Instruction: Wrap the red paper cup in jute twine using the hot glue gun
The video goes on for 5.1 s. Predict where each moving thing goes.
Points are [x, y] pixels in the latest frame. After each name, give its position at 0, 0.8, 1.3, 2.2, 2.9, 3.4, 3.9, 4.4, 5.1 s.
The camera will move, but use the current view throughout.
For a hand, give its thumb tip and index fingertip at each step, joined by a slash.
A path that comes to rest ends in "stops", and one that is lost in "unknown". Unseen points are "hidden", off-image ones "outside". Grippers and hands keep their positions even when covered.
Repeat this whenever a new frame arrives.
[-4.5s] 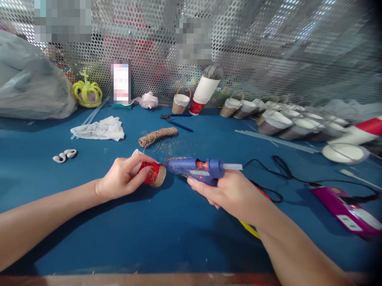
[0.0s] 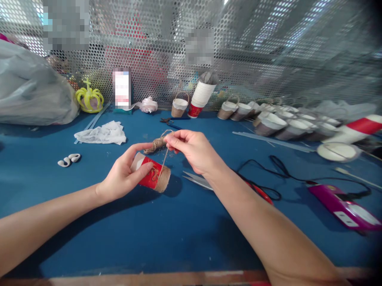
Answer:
red paper cup partly wrapped in twine: [153, 174] [152, 173] [153, 174] [146, 160] stops
left hand: [151, 164]/[152, 148] [149, 170]/[152, 151] [148, 172]/[151, 153] [143, 152]/[143, 139] [143, 156]/[144, 143] [143, 157]/[145, 144] [143, 156]/[145, 144] [142, 153]/[144, 142] [144, 145]/[148, 135]
right hand: [164, 137]/[167, 142] [160, 144]/[163, 149] [155, 151]/[159, 156] [160, 145]/[164, 148] [154, 161]/[159, 153] [155, 161]/[159, 154] [155, 158]/[159, 153] [154, 163]/[157, 153] [162, 157]/[161, 145]

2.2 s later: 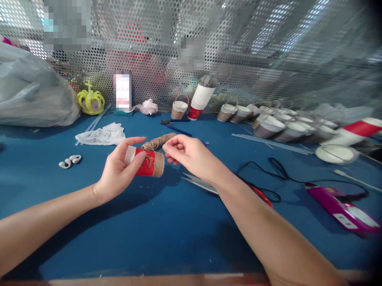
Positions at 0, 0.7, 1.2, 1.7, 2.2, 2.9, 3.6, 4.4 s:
red paper cup partly wrapped in twine: [147, 162] [147, 162] [148, 162] [147, 161] [146, 161] [149, 160] [151, 168] [151, 169]
blue hot glue gun: [197, 147] [197, 147] [197, 147] [197, 147] [197, 147] [197, 147] [197, 145] [198, 154]
left hand: [143, 154]/[143, 142] [143, 158]/[145, 145] [144, 158]/[145, 146] [144, 158]/[145, 146] [143, 155]/[144, 144] [145, 147]/[148, 137] [149, 162]/[152, 161] [149, 162]/[149, 163]
right hand: [161, 147]/[164, 150] [155, 162]/[160, 155] [156, 163]/[159, 156] [156, 160]/[160, 155] [155, 165]/[158, 155] [163, 159]/[161, 147] [202, 152]/[202, 153] [188, 169]/[189, 171]

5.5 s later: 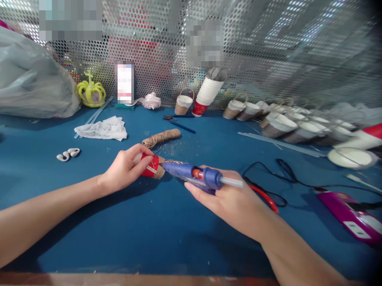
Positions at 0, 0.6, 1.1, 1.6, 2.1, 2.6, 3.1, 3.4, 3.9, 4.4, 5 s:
blue hot glue gun: [194, 175] [192, 178] [192, 179] [192, 180] [192, 178] [195, 175] [196, 171] [196, 168] [193, 163] [194, 162] [198, 168]
left hand: [150, 157]/[150, 157] [150, 156]/[150, 157] [149, 156]/[150, 157] [150, 156]/[150, 157] [150, 156]/[149, 158] [150, 159]/[150, 159] [150, 161]/[151, 160] [150, 164]/[152, 161] stops
right hand: [189, 180]/[196, 190] [191, 182]/[198, 194] [188, 185]/[198, 197] [188, 185]/[199, 197] [191, 183]/[194, 195] [194, 180]/[192, 192] [192, 177]/[195, 188] [189, 177]/[202, 192] [185, 173]/[200, 186] [186, 173]/[201, 186] [190, 178]/[205, 194]

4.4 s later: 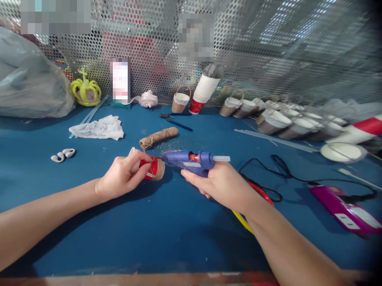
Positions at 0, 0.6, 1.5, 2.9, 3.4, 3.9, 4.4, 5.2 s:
blue hot glue gun: [191, 160] [195, 166] [196, 171] [194, 172] [192, 164] [193, 166] [190, 177] [190, 176]
left hand: [146, 165]/[150, 162] [146, 164]/[150, 161] [147, 162]/[149, 161] [147, 161]/[148, 160] [147, 166]/[151, 164] [146, 164]/[149, 162] [146, 156]/[145, 158] [146, 157]/[145, 158]
right hand: [183, 171]/[198, 185] [187, 177]/[202, 192] [191, 181]/[193, 193] [192, 183]/[186, 185] [187, 174]/[203, 189] [187, 174]/[200, 189] [190, 182]/[186, 191] [189, 182]/[192, 192]

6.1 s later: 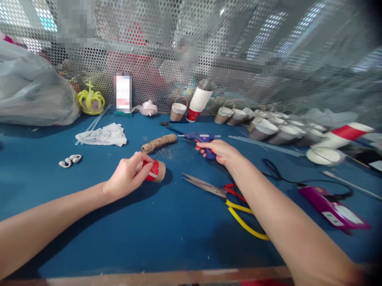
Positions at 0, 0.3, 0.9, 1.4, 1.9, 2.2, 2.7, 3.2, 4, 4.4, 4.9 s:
red paper cup partly wrapped in twine: [152, 170] [151, 170] [152, 170] [149, 165] [157, 177] [161, 182] [162, 185] [157, 174] [164, 193] [160, 185] [160, 189]
blue hot glue gun: [201, 140] [201, 139] hidden hidden [202, 148] stops
roll of jute twine: [159, 143] [159, 143] [155, 143] [147, 132] [143, 133] [142, 134] [162, 129] [137, 126] stops
left hand: [149, 164]/[150, 164] [148, 164]/[150, 164] [149, 164]/[151, 164] [148, 159]/[149, 159] [155, 171]/[157, 171] [159, 177]/[161, 177] [160, 180]/[163, 180] [153, 166]/[154, 166] [161, 191]/[164, 192] [161, 174]/[160, 169] [163, 179]/[161, 175]
right hand: [195, 141]/[195, 144] [197, 144]/[197, 145] [163, 143]/[156, 137] [149, 130]/[151, 127] [141, 122]/[139, 127] [136, 120]/[135, 125] [139, 101]/[136, 103] [138, 121]/[149, 138] [158, 164]/[160, 167] [176, 154]/[179, 157] [173, 155]/[177, 159]

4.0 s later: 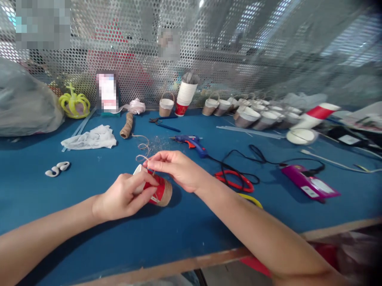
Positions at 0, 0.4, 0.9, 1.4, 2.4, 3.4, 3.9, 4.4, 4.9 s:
red paper cup partly wrapped in twine: [155, 189] [151, 182] [152, 186] [152, 187] [153, 187] [140, 166] [140, 167] [139, 169] [139, 170]
left hand: [152, 188]/[155, 188] [151, 171]/[151, 167] [154, 176]/[152, 172] [152, 178]/[151, 176] [149, 183]/[150, 181] [139, 153]/[137, 151] [140, 154]/[138, 153] stops
right hand: [147, 162]/[149, 165] [163, 150]/[166, 153] [161, 151]/[165, 155] [158, 153]/[163, 157] [152, 163]/[158, 164] [150, 171]/[153, 165] [152, 171]/[153, 167] stops

